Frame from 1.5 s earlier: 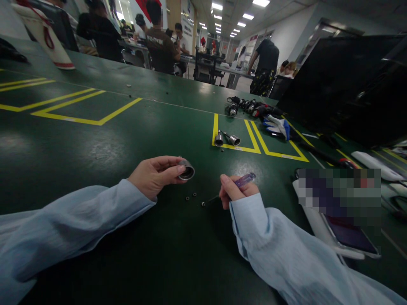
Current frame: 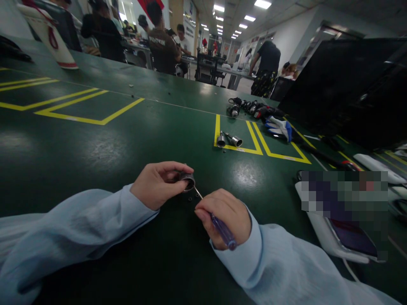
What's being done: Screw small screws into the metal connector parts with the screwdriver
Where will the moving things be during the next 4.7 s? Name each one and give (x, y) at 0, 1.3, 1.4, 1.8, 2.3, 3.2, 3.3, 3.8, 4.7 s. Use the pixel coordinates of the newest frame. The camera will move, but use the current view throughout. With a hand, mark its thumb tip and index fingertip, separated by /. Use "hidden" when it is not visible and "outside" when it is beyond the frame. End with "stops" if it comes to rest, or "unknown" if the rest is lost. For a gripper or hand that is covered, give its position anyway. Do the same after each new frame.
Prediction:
purple-handled screwdriver: (215, 220) (230, 193) (228, 194) (231, 193) (224, 207) (225, 204) (219, 210) (213, 223) (222, 200)
right hand: (200, 211)/(196, 216) (216, 183)/(213, 200) (215, 184)/(213, 201) (220, 182)/(218, 202) (205, 204)/(201, 209) (207, 200)/(201, 207) (202, 205)/(198, 211) (194, 215)/(191, 219) (205, 195)/(200, 204)

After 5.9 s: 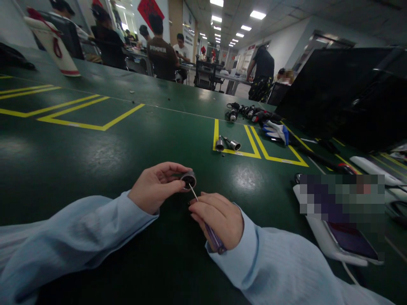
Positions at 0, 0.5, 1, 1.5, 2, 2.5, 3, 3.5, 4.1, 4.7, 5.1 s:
purple-handled screwdriver: (207, 224) (209, 222) (220, 201) (223, 190) (219, 200) (207, 220) (207, 223) (206, 223) (221, 220) (219, 203) (224, 196)
left hand: (192, 183)/(189, 172) (190, 186)/(191, 173) (189, 190)/(195, 178) (189, 191)/(195, 177) (191, 185)/(192, 172) (192, 184)/(191, 175) (191, 183)/(191, 176) (192, 184)/(190, 176) (189, 183)/(189, 177) (188, 180)/(189, 167) (191, 180)/(191, 163)
right hand: (194, 216)/(188, 213) (197, 213)/(190, 213) (203, 201)/(196, 206) (209, 186)/(205, 192) (203, 197)/(196, 200) (193, 214)/(185, 215) (194, 219)/(185, 220) (194, 218)/(184, 220) (204, 212)/(196, 221) (203, 192)/(203, 213) (208, 185)/(211, 208)

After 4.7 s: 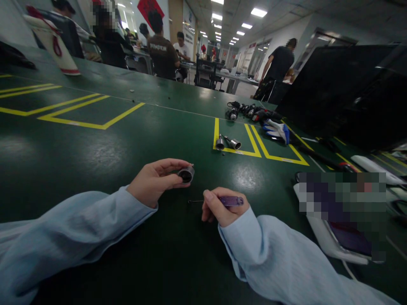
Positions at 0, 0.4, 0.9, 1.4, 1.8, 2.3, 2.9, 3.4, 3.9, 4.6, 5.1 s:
cylindrical metal connector: (186, 175) (188, 171) (193, 174) (193, 179) (186, 185) (183, 171) (170, 142) (170, 145) (169, 146) stops
purple-handled screwdriver: (220, 201) (225, 195) (233, 195) (224, 203) (217, 214) (229, 205) (202, 148) (194, 152) (192, 148) (189, 147) (187, 148)
left hand: (190, 178)/(190, 166) (192, 179)/(192, 161) (193, 183)/(194, 165) (195, 186)/(195, 171) (191, 183)/(193, 176) (189, 172)/(190, 162) (181, 149)/(176, 142) (181, 148)/(175, 149) (180, 148)/(174, 150) stops
right hand: (204, 190)/(204, 211) (209, 184)/(212, 206) (219, 185)/(210, 196) (206, 199)/(198, 203) (200, 209)/(193, 216) (212, 193)/(203, 203) (205, 141)/(199, 145) (185, 147)/(184, 149) (188, 145)/(188, 146) stops

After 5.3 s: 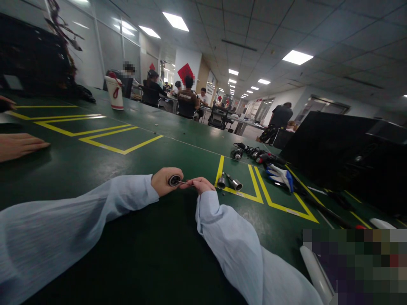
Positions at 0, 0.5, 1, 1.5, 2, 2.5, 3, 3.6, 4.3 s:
right hand: (194, 183)/(191, 183) (193, 185)/(191, 184) (193, 185)/(190, 186) (193, 184)/(191, 184) (193, 183)/(188, 184) (192, 182)/(189, 183) (193, 182)/(190, 184) (182, 186)/(175, 187) (190, 184)/(184, 189)

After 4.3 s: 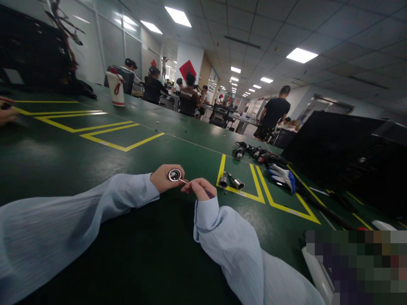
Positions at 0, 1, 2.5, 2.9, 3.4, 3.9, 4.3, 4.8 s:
cylindrical metal connector: (174, 175) hidden (184, 176) (182, 174) (181, 174) (187, 181) (186, 185) (186, 185)
purple-handled screwdriver: (193, 186) (207, 180) (206, 181) (204, 181) (205, 182) (205, 180) (205, 180) (209, 178)
left hand: (187, 182)/(182, 180) (189, 197)/(185, 197) (189, 183)/(190, 173) (187, 181)/(189, 171) (187, 182)/(188, 172) (193, 191)/(194, 179) (191, 194)/(194, 182) (192, 196)/(194, 183)
right hand: (192, 182)/(187, 187) (211, 173)/(210, 181) (202, 172)/(203, 184) (197, 176)/(198, 187) (200, 175)/(200, 186) (199, 174)/(199, 185) (199, 173)/(198, 184) (204, 171)/(204, 182)

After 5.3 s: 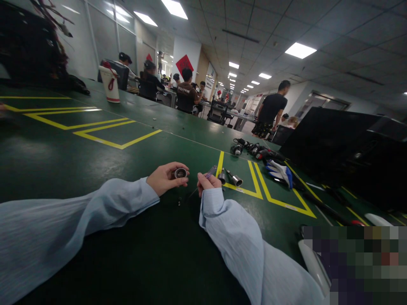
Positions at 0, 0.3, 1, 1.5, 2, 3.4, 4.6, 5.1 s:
cylindrical metal connector: (180, 174) (180, 174) (182, 175) (184, 187) (176, 170) (175, 176) stops
purple-handled screwdriver: (204, 179) (204, 179) (209, 179) (207, 184) (203, 183) (190, 189) (188, 195) (187, 195)
left hand: (189, 181)/(188, 171) (189, 180)/(187, 171) (190, 183)/(190, 173) (190, 197)/(193, 184) (182, 177)/(181, 166) (181, 177)/(182, 171) stops
right hand: (198, 172)/(200, 183) (199, 173)/(202, 185) (202, 173)/(204, 185) (200, 179)/(201, 192) (193, 178)/(194, 190) (184, 186)/(178, 184) (182, 191)/(175, 191) (182, 192)/(176, 191)

